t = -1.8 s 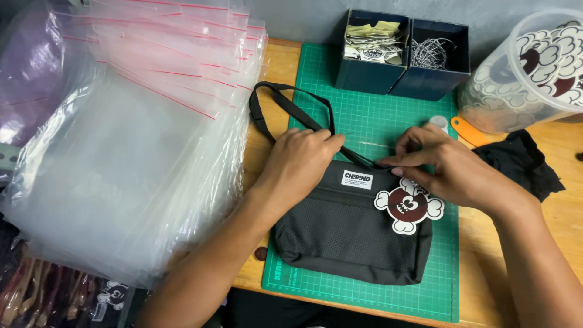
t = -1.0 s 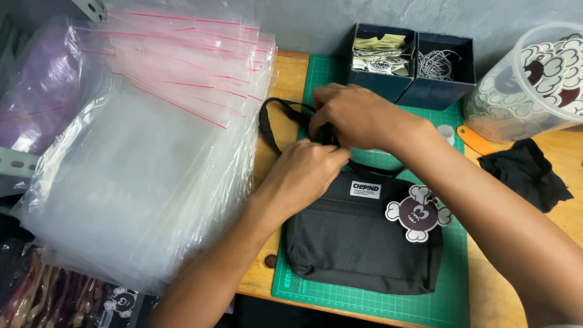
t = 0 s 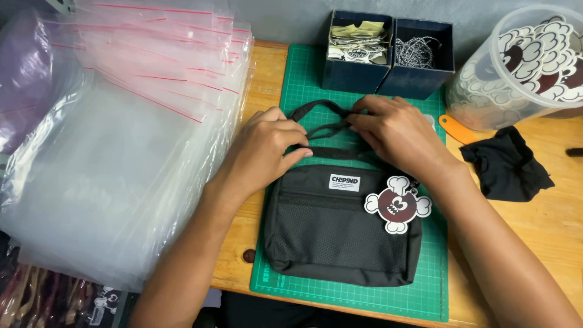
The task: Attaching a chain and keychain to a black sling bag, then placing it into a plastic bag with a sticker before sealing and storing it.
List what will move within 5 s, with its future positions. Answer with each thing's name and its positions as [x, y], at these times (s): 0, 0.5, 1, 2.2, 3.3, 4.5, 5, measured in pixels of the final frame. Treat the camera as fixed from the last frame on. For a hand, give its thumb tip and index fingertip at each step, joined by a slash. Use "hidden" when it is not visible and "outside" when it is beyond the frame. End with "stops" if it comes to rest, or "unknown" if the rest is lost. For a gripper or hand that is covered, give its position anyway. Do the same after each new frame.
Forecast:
black sling bag: [343, 224] [343, 224] [342, 223] [340, 215] [339, 217] [342, 221] [330, 224]
skull and crossbones keychain: [397, 205] [397, 205] [397, 205] [397, 205] [397, 205] [411, 218] [398, 228]
left hand: [306, 152]/[305, 148] [308, 145]/[303, 141] [305, 144]/[300, 141] [296, 132]/[309, 126] [312, 173]/[313, 158] [334, 160]/[324, 161] [331, 155]/[323, 157]
right hand: [358, 131]/[356, 129] [356, 141]/[365, 141] [361, 149]/[362, 141] [361, 141]/[356, 133] [358, 146]/[361, 140] [375, 175]/[370, 174] [364, 183]/[352, 184]

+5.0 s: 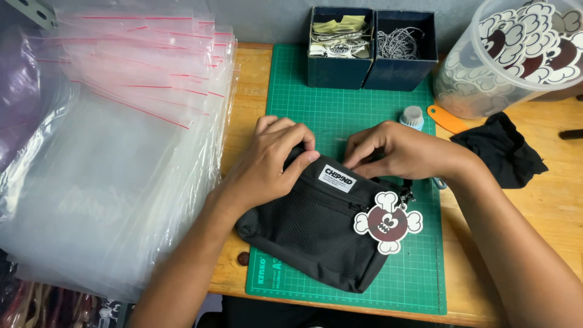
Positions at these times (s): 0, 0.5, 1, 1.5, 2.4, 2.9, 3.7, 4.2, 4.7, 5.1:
black sling bag: [319, 221] [326, 196] [332, 193] [330, 188] [318, 187] [317, 186] [318, 193] [322, 183] [326, 184] [326, 181]
skull and crossbones keychain: [388, 222] [395, 187] [398, 183] [395, 180] [393, 169] [388, 175] [375, 173] [389, 145] [367, 142] [379, 148]
left hand: [316, 153]/[307, 155] [308, 146]/[295, 134] [308, 141]/[307, 138] [304, 140]/[300, 128] [297, 123]/[290, 131] [294, 117]/[282, 123] [297, 146]/[293, 146] [297, 126]/[286, 144] [284, 134]/[293, 141] [304, 132]/[292, 141]
right hand: [352, 178]/[339, 180] [351, 157]/[339, 152] [349, 149]/[348, 150] [349, 141]/[338, 141] [361, 145]/[357, 147] [350, 151]/[337, 137] [342, 139]/[346, 147] [319, 198]/[312, 111] [323, 146]/[333, 82] [364, 117]/[354, 90]

